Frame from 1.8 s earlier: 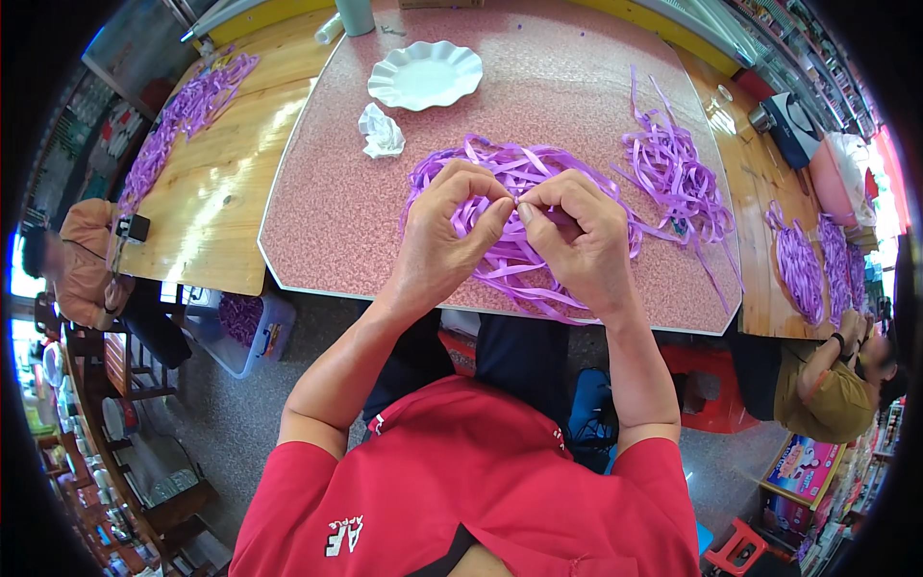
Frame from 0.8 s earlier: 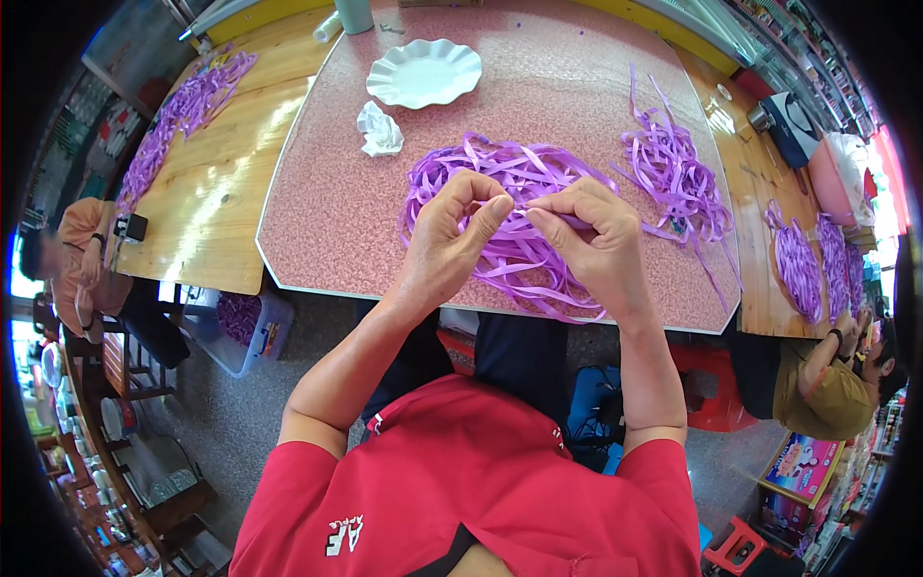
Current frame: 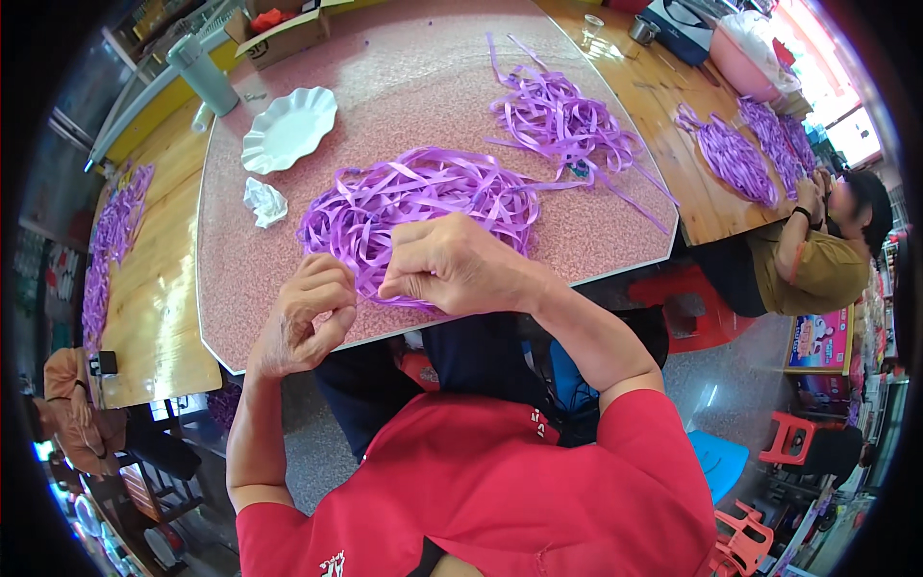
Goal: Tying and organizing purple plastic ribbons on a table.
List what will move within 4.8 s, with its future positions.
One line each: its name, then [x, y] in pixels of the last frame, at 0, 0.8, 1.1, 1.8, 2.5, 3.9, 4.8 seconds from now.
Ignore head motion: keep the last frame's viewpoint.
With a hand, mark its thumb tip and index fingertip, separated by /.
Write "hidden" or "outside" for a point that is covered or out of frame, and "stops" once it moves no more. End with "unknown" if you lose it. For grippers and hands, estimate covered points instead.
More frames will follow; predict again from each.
purple ribbon with clasp: hidden [518, 184] [517, 186] [436, 233] [437, 204] [381, 213] [511, 215]
left hand: [350, 315]/[345, 310] [302, 263]/[290, 253] [372, 244]/[363, 219] [413, 261]/[429, 205] [401, 209]/[412, 211] [186, 279]/[190, 282] [502, 300]/[517, 256]
right hand: [392, 294]/[400, 284] [523, 188]/[523, 176] [525, 190]/[523, 179] [458, 245]/[441, 236] [507, 186]/[499, 154] [611, 170]/[605, 168] [577, 213]/[552, 187]

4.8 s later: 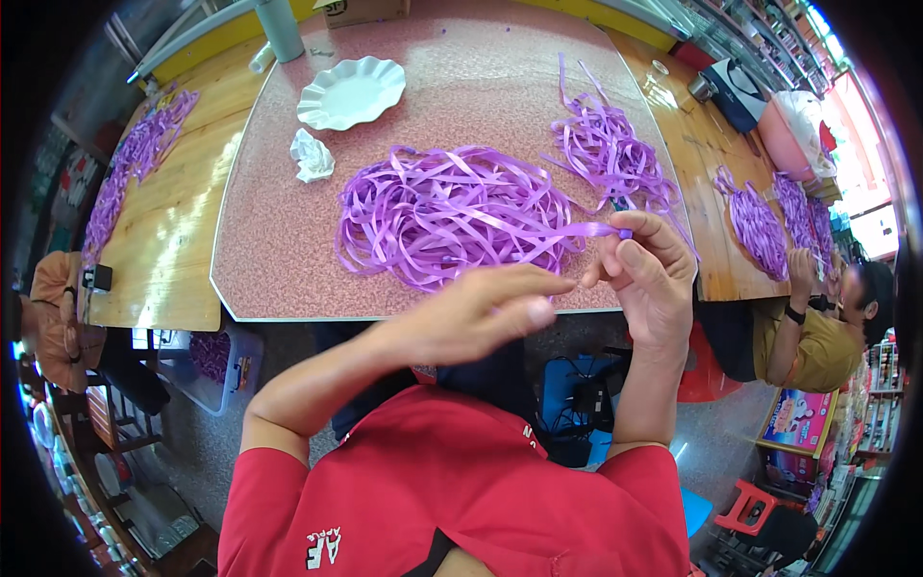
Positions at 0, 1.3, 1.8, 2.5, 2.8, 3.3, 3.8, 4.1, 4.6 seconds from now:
purple ribbon with clasp: [570, 231] [576, 229] [574, 252] [569, 252] [547, 214] [464, 188] [446, 232] [450, 235] [451, 223]
left hand: [543, 306]/[560, 269] [245, 166]/[248, 164] [624, 338]/[633, 263] [592, 249]/[628, 223] [421, 166]/[468, 147] [264, 163]/[294, 146] [447, 233]/[457, 234] [456, 250]/[447, 246] [443, 233]/[447, 220]
right hand: [629, 244]/[612, 215] [753, 257]/[740, 231] [682, 285]/[663, 267] [619, 289]/[624, 262] [704, 291]/[704, 260] [731, 276]/[727, 259] [517, 230]/[499, 214] [453, 243]/[446, 224] [465, 229]/[459, 208]

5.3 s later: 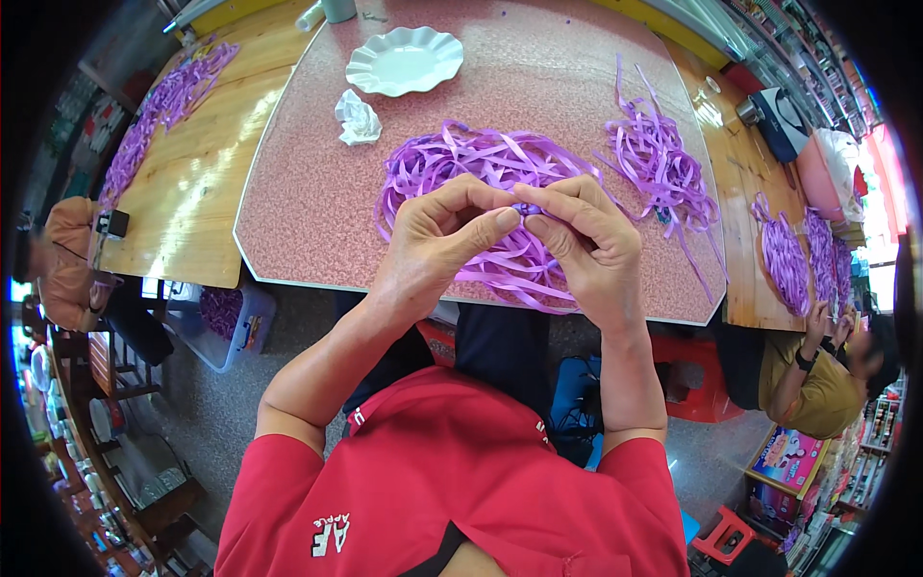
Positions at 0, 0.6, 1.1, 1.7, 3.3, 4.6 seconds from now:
purple ribbon with clasp: [524, 212] [530, 218] [524, 223] [523, 229] [542, 229] [531, 232]
left hand: [513, 219]/[515, 212] [515, 223]/[520, 218] [515, 231]/[517, 226] [510, 240]/[508, 231] [528, 237]/[522, 230] [537, 243]/[529, 231]
right hand: [528, 226]/[522, 190] [550, 219]/[537, 196] [541, 227]/[537, 210] [537, 235]/[533, 220] [562, 240]/[552, 219] [539, 235]/[544, 220]

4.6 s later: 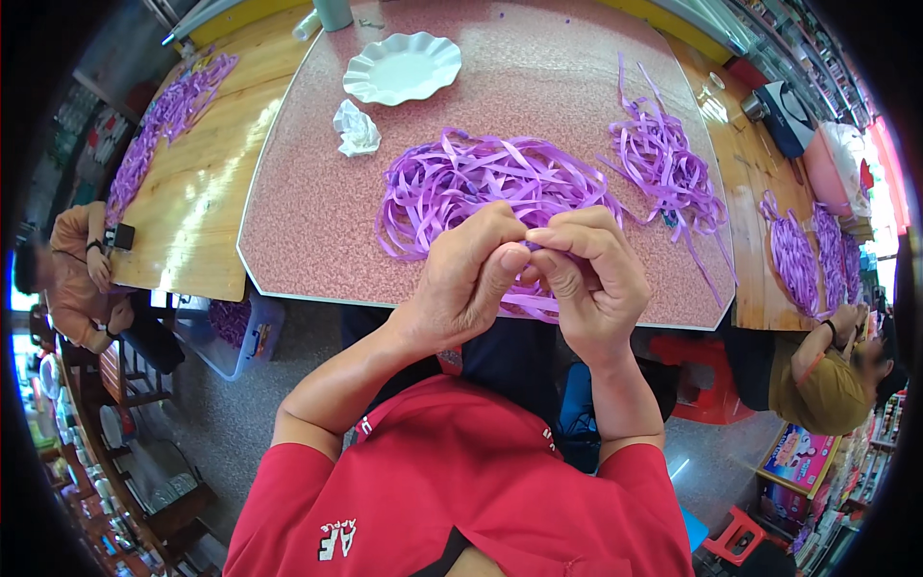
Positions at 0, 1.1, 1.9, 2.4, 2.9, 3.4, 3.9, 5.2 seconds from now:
purple ribbon with clasp: [531, 247] [527, 240] [517, 290] [519, 282] [529, 248] [531, 260] [518, 279] [518, 244]
left hand: [536, 258]/[529, 244] [510, 227]/[538, 257] [523, 268]/[508, 271] [517, 241]/[530, 259] [500, 220]/[533, 255] [524, 260]/[527, 251] [520, 296]/[514, 259] [502, 232]/[517, 248]
right hand: [539, 249]/[544, 234] [535, 250]/[545, 231] [518, 283]/[531, 266] [520, 258]/[530, 246] [530, 254]/[544, 240] [536, 265]/[537, 243] [524, 290]/[531, 269] [520, 251]/[529, 237]

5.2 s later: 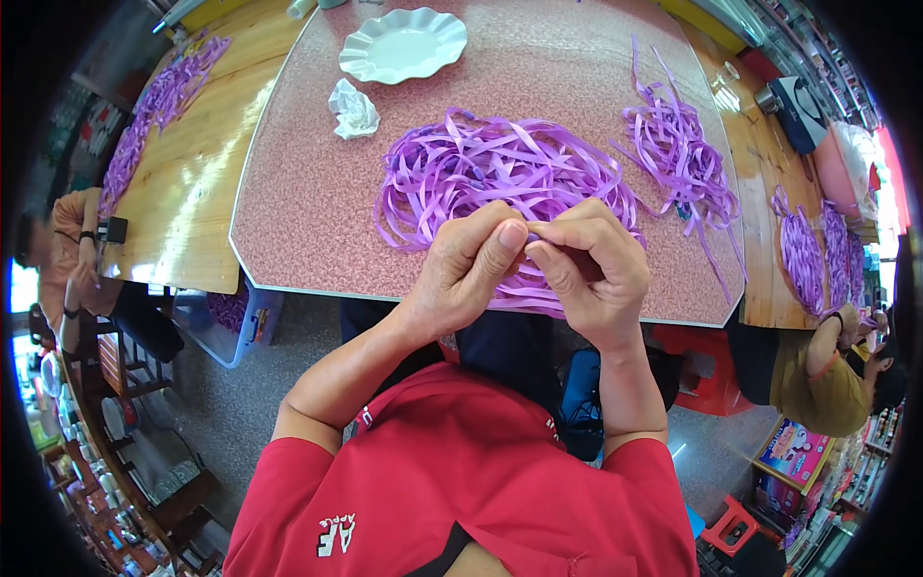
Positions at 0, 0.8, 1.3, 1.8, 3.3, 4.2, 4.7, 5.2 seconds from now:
purple ribbon with clasp: [531, 241] [536, 240] [537, 240] [522, 257] [544, 212] [542, 232] [535, 235] [535, 241]
left hand: [514, 228]/[529, 243] [516, 219]/[528, 249] [528, 254]/[528, 227] [525, 270]/[519, 246] [524, 232]/[527, 196] [528, 248]/[531, 230] [516, 235]/[525, 227] [516, 241]/[520, 239]
right hand: [533, 248]/[543, 234] [542, 248]/[551, 234] [543, 254]/[555, 239] [533, 266]/[539, 246] [557, 219]/[550, 214] [554, 225]/[550, 210] [552, 247]/[551, 226] [547, 248]/[547, 230]

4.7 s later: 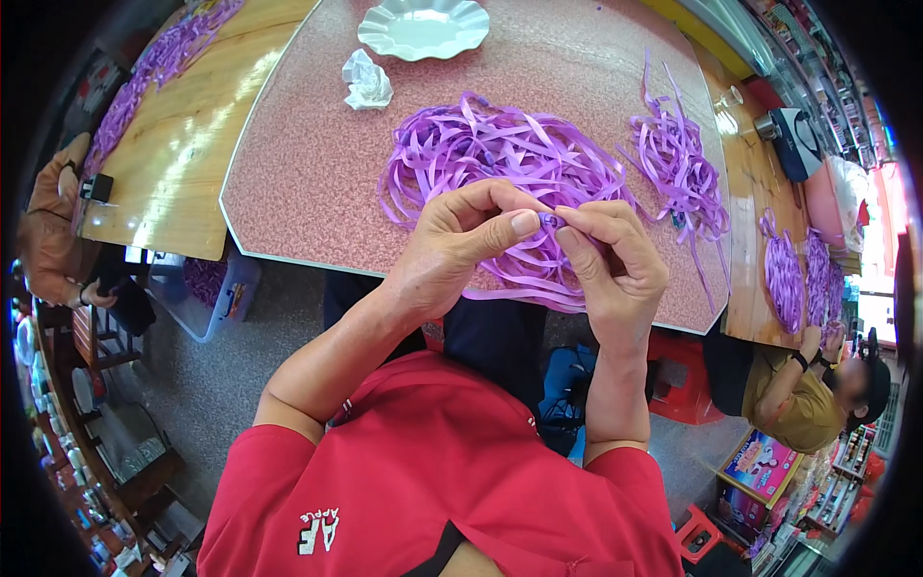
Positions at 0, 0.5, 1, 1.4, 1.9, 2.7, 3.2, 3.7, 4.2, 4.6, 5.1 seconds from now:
purple ribbon with clasp: [549, 222] [550, 227] [551, 230] [550, 236] [546, 235] [559, 232] [553, 235] [541, 262] [536, 240] [524, 224] [542, 231]
left hand: [532, 220]/[540, 213] [532, 226]/[534, 225] [530, 225]/[534, 234] [532, 230]/[535, 247] [532, 233]/[531, 238] [548, 232]/[543, 236] [538, 227]/[544, 237] [543, 270]/[533, 251] [537, 219]/[530, 230] [507, 200]/[520, 231] [533, 220]/[528, 235]
right hand: [563, 236]/[565, 216] [560, 236]/[562, 218] [558, 238]/[559, 224] [555, 245]/[559, 233] [543, 244]/[556, 231] [557, 239]/[565, 221] [548, 240]/[560, 223] [541, 271]/[557, 255] [542, 238]/[546, 226] [530, 234]/[543, 219] [539, 239]/[557, 227]

